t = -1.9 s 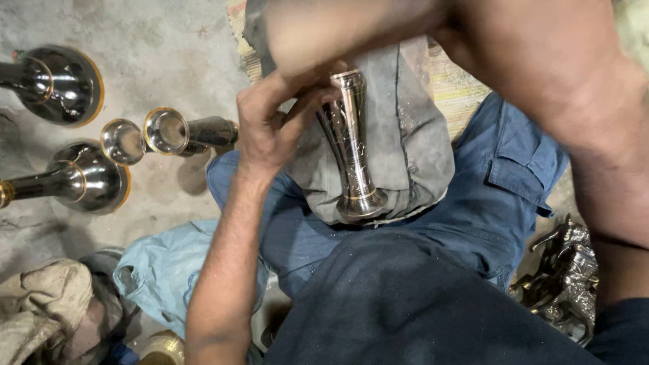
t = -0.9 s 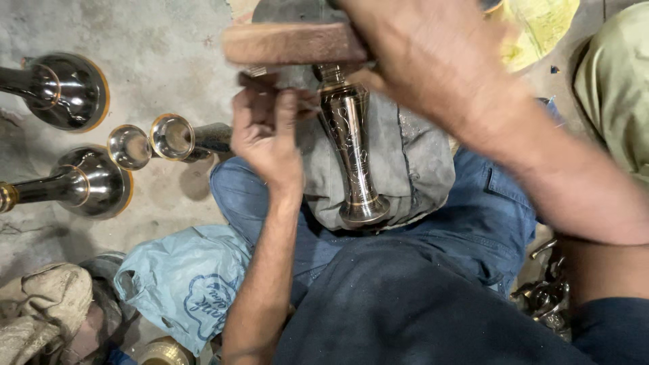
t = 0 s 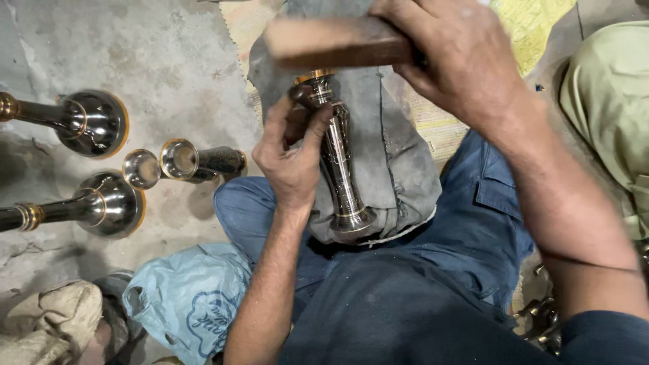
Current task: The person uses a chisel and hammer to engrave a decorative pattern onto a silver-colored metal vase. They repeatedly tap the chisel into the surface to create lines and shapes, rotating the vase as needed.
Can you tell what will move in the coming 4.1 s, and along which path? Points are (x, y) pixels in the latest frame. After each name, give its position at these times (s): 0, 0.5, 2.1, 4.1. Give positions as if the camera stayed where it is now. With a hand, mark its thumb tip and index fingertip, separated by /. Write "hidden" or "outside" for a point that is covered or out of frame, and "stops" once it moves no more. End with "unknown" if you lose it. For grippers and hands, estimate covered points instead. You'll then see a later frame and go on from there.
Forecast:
small metal chisel: (304, 98) (304, 101) (375, 121) (353, 91)
wooden block mallet: (350, 43) (324, 54) (453, 107) hidden
left hand: (325, 113)/(298, 87) (320, 112)/(298, 95) (360, 128)/(380, 107) (355, 116)/(348, 81)
right hand: (397, 53)/(389, 11) (409, 41)/(400, 20) (437, 123)/(462, 121) unknown

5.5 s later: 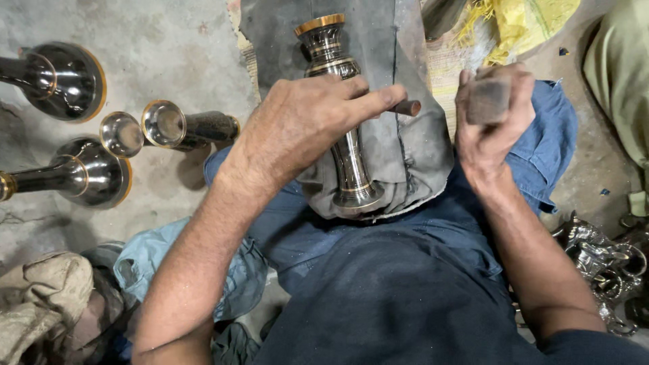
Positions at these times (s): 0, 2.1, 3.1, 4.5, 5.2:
small metal chisel: (396, 106) hidden (400, 115) (331, 71) (311, 96)
wooden block mallet: (488, 101) hidden (468, 108) outside (279, 42)
left hand: (347, 105)/(396, 83) (359, 89)/(347, 54) (372, 123)/(401, 99) (347, 89)/(334, 62) (327, 97)/(310, 97)

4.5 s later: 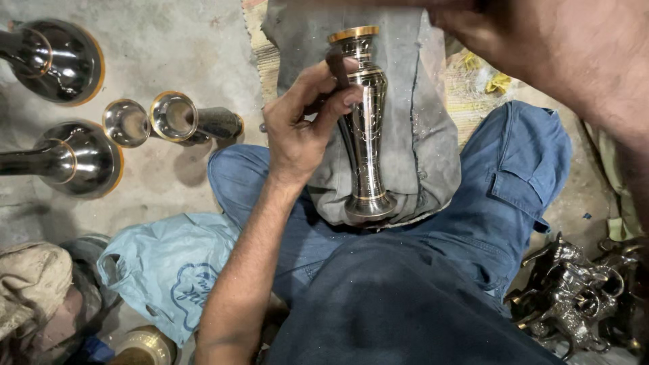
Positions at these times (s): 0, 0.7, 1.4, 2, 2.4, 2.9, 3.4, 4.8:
small metal chisel: (341, 79) (317, 102) (321, 110) (341, 85) (347, 94) (380, 101) (399, 149) (325, 102)
wooden block mallet: (385, 3) (290, 45) (318, 64) (406, 26) (419, 52) (477, 67) (471, 163) hidden
left hand: (355, 98)/(345, 70) (334, 104)/(316, 102) (339, 109)/(324, 110) (356, 109)/(342, 79) (358, 108)/(344, 74) (375, 126)/(377, 88) (358, 141)/(402, 132) (337, 108)/(323, 91)
right hand: (454, 24)/(482, 14) (414, 34)/(432, 21) (429, 38)/(446, 24) (480, 41)/(495, 29) (498, 64)/(514, 42) (493, 94)/(508, 67) (485, 101)/(518, 95) unknown

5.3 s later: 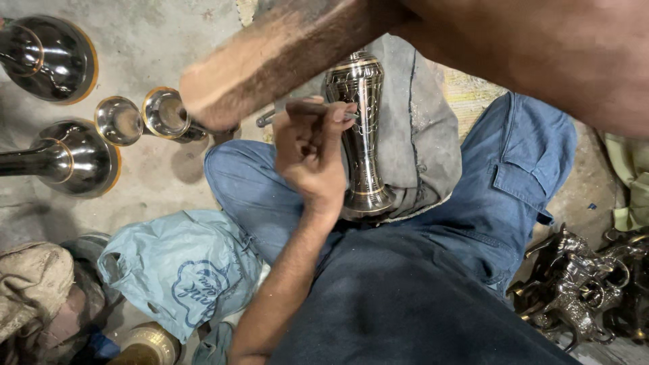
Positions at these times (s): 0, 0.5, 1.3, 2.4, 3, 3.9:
small metal chisel: (318, 108) (326, 115) (343, 89) (395, 119) (366, 151) (376, 103)
wooden block mallet: hidden (284, 89) (363, 36) (464, 121) (467, 167) (430, 85)
left hand: (335, 110)/(317, 105) (330, 112)/(317, 109) (359, 109)/(342, 83) (377, 134)/(397, 106) (325, 139)/(373, 133) (357, 120)/(378, 88)

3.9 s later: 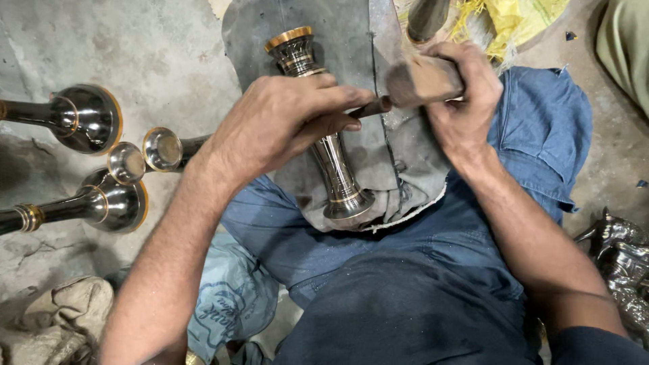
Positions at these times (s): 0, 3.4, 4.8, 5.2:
small metal chisel: (365, 109) (320, 83) (375, 92) (377, 107)
wooden block mallet: (428, 81) hidden (443, 87) (509, 87)
left hand: (349, 129)/(365, 93) (329, 102)/(307, 71) (364, 114)/(373, 81) (367, 124)/(386, 94)

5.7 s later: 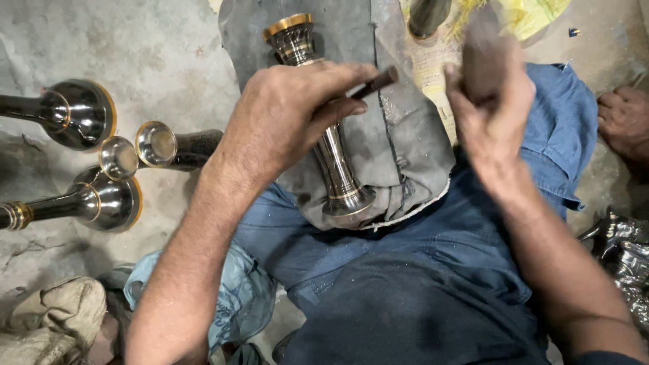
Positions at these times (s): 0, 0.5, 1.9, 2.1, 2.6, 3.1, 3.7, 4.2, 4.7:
engraved silver vase with gold rim: (329, 142) (329, 142) (329, 142) (329, 142) (329, 142) (329, 142) (334, 125) (345, 124) (345, 124)
small metal chisel: (369, 87) (320, 82) (336, 79) (355, 68) (389, 79) (295, 63) (297, 73) (349, 69) (362, 85)
wooden block mallet: (483, 59) (378, 32) (394, 27) (425, 30) (486, 55) (400, 37) (309, 21) (447, 40) (450, 55)
left hand: (360, 111)/(368, 72) (321, 101)/(300, 66) (350, 96)/(327, 58) (363, 91)/(351, 58) (384, 102)/(385, 67) (320, 89)/(300, 54) (317, 93)/(298, 68) (352, 98)/(352, 57) (363, 109)/(361, 71)
right hand: (452, 81)/(491, 55) (440, 41)/(449, 10) (444, 47)/(460, 7) (446, 49)/(467, 22) (450, 98)/(472, 78) (387, 85)/(408, 32) (324, 73)/outside (465, 47)/(473, 8) (492, 27)/outside

